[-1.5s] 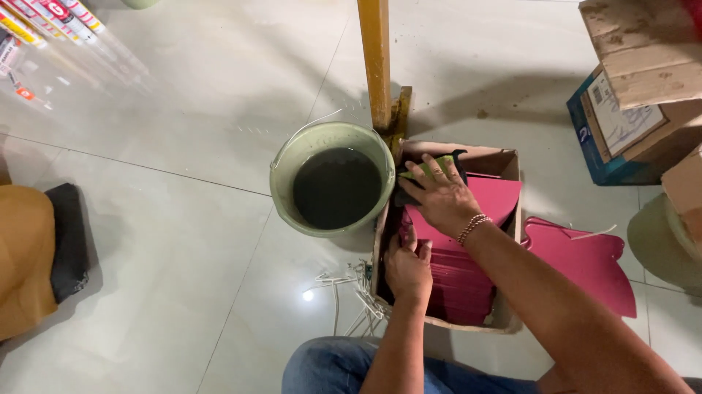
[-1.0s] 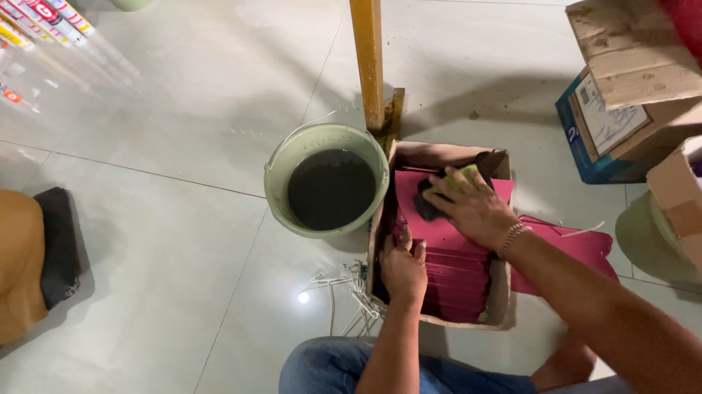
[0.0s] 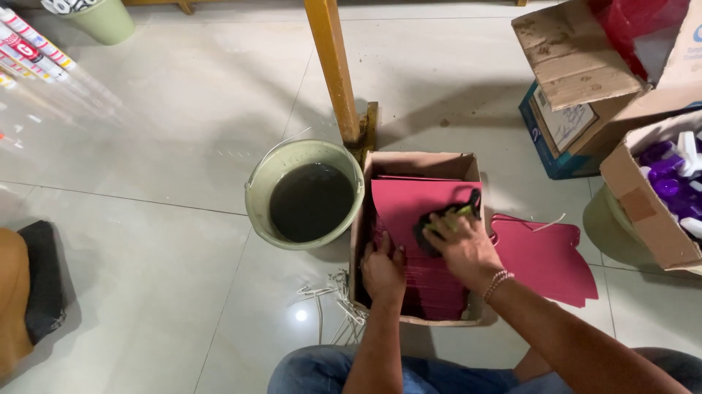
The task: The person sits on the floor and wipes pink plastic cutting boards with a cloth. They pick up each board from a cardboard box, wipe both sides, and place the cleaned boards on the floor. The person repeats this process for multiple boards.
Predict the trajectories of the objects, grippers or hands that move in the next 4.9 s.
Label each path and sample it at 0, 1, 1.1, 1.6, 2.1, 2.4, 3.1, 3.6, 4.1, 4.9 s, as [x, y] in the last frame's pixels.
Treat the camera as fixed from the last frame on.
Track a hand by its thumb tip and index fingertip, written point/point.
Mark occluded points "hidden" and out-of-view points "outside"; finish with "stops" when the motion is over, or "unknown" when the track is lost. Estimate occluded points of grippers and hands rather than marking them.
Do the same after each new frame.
black and green cloth: [445, 223] [415, 241] [402, 256] [451, 234] [542, 182] [489, 224] [463, 258] [426, 299] [452, 260] [418, 286]
pink plastic cutting board: [419, 214] [428, 211] [426, 215] [426, 208] [430, 266] [426, 265] [444, 300] [463, 294] [452, 302] [466, 285]
left hand: [397, 246]/[385, 232] [387, 240]/[393, 250] [372, 231]/[380, 244] [419, 248]/[409, 242] [387, 244]/[389, 225] [368, 238]/[391, 231] [418, 310]/[417, 299] [393, 286]/[404, 263] [397, 277]/[400, 255] [382, 260]/[381, 246]
right hand: [445, 250]/[424, 236] [414, 266]/[402, 244] [404, 279]/[391, 258] [451, 238]/[446, 218] [566, 166]/[556, 167] [481, 207]/[472, 201] [462, 278]/[447, 243] [430, 324]/[406, 301] [448, 284]/[439, 255] [412, 311]/[397, 292]

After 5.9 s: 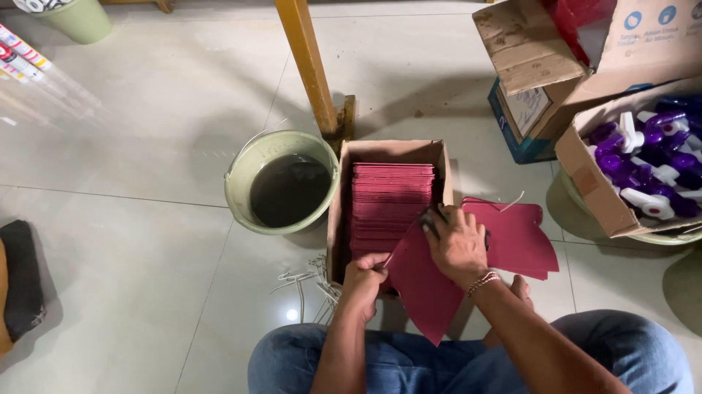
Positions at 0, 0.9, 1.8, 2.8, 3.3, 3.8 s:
black and green cloth: [439, 222] [429, 231] [401, 285] [434, 229] [385, 249] [385, 249]
pink plastic cutting board: [431, 278] [432, 294] [421, 279] [360, 258] [490, 273] [513, 233]
left hand: [395, 272]/[397, 254] [400, 261]/[407, 266] [384, 263]/[392, 256] [312, 254]/[319, 238] [446, 246]/[447, 228] [502, 197]/[493, 190]
right hand: [426, 231]/[430, 215] [416, 240]/[418, 223] [404, 312]/[384, 288] [454, 218]/[465, 181] [538, 255]/[537, 249] [545, 243]/[564, 212]

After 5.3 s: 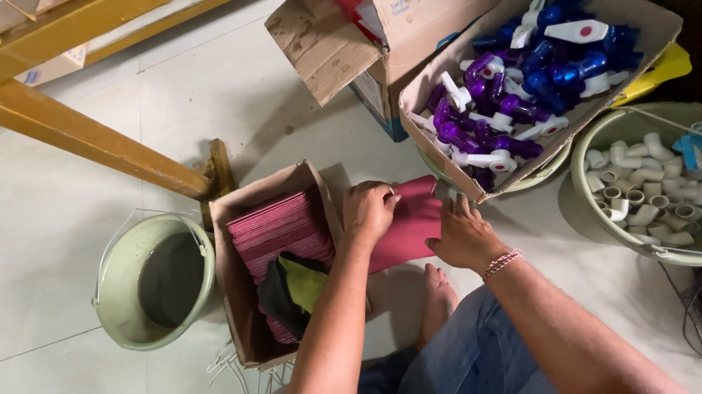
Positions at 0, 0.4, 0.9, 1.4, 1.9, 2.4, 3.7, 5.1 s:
black and green cloth: [294, 290] [294, 290] [294, 290] [294, 290] [294, 290] [294, 290] [302, 300] [282, 268]
pink plastic cutting board: hidden hidden hidden hidden hidden hidden [245, 204] [304, 285]
stack of pink boards on a white string: [403, 228] [403, 228] [409, 227] [411, 228] [416, 234] [416, 236] stops
left hand: [396, 197]/[391, 196] [409, 234]/[392, 208] [390, 250]/[362, 215] [393, 240]/[362, 204] [388, 229]/[363, 209] [392, 242]/[357, 215] [206, 233]/[208, 227] [263, 299]/[272, 279]
right hand: [427, 241]/[448, 199] [427, 248]/[437, 235] [431, 241]/[434, 226] [436, 233]/[438, 223] [427, 228]/[432, 215] [417, 224]/[433, 208] [308, 294]/[300, 281] [280, 291]/[264, 251]

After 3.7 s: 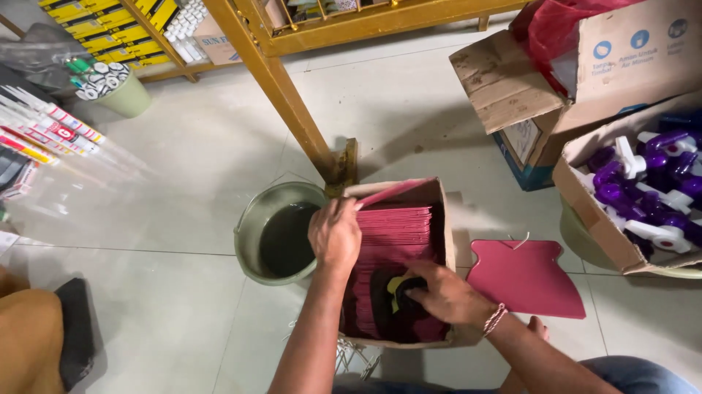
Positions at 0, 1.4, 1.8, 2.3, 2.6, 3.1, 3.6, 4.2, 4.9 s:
black and green cloth: [397, 297] [404, 258] [410, 251] [381, 283] [392, 276] [382, 281] [377, 292] [398, 283] [469, 223]
pink plastic cutting board: [389, 194] [411, 282] [417, 280] [410, 266] [414, 253] [408, 247] [381, 240] [356, 237] [380, 264]
left hand: [350, 206]/[353, 202] [375, 279]/[379, 267] [382, 285]/[394, 283] [380, 294]/[384, 274] [381, 288]/[381, 258] [374, 279]/[374, 255] [352, 270]/[352, 251] [338, 272]/[330, 253] [354, 272]/[348, 274]
right hand: [409, 292]/[403, 279] [401, 275]/[401, 236] [410, 284]/[405, 230] [384, 325]/[369, 271] [396, 315]/[385, 261] [388, 326]/[372, 269] [373, 350]/[361, 280] [426, 291]/[381, 270] [449, 242]/[469, 217]

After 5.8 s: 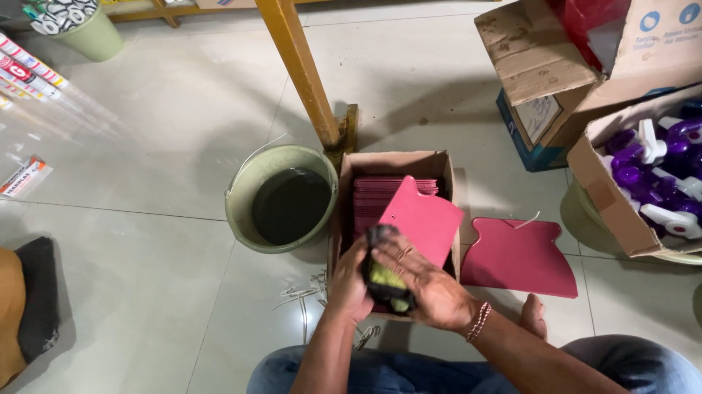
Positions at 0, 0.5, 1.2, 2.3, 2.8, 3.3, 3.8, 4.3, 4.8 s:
black and green cloth: [387, 273] [398, 261] [432, 224] [418, 248] [401, 266] [406, 261] [427, 269] [425, 253] [420, 260]
pink plastic cutting board: [415, 232] [438, 230] [430, 259] [442, 268] [441, 263] [439, 264] [420, 264] [409, 262] [353, 251]
left hand: [367, 239]/[385, 232] [372, 255]/[384, 241] [370, 258]/[369, 242] [398, 257]/[408, 256] [373, 232]/[400, 262] [390, 252]/[398, 254] [376, 256]/[377, 251] [366, 254]/[369, 249] [276, 245]/[293, 246]
right hand: [413, 301]/[379, 250] [407, 283]/[381, 251] [411, 255]/[430, 204] [407, 253]/[411, 227] [393, 278]/[390, 248] [395, 273]/[391, 246] [424, 288]/[415, 252] [421, 267]/[420, 234] [456, 224]/[443, 201]

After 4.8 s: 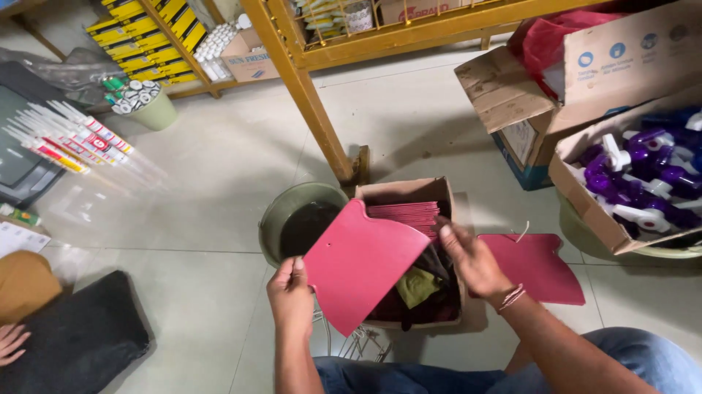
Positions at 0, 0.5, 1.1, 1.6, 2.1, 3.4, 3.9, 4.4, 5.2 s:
pink plastic cutting board: [362, 263] [526, 268] [515, 261] [524, 255] [522, 257] [512, 269] [521, 265] stops
left hand: [298, 259]/[312, 260] [498, 238]/[493, 238] [512, 224]/[522, 219] [518, 219]/[520, 217] [518, 219]/[516, 221] [496, 260]/[493, 239] [502, 259]/[501, 235] [406, 239]/[409, 224] [357, 218]/[360, 208]
right hand: [443, 231]/[435, 216] [561, 242]/[557, 242] [547, 246]/[552, 256] [551, 238]/[564, 247] [556, 239]/[556, 249] [528, 258]/[528, 252] [525, 249]/[527, 245] [442, 268]/[440, 242] [428, 254]/[434, 256]

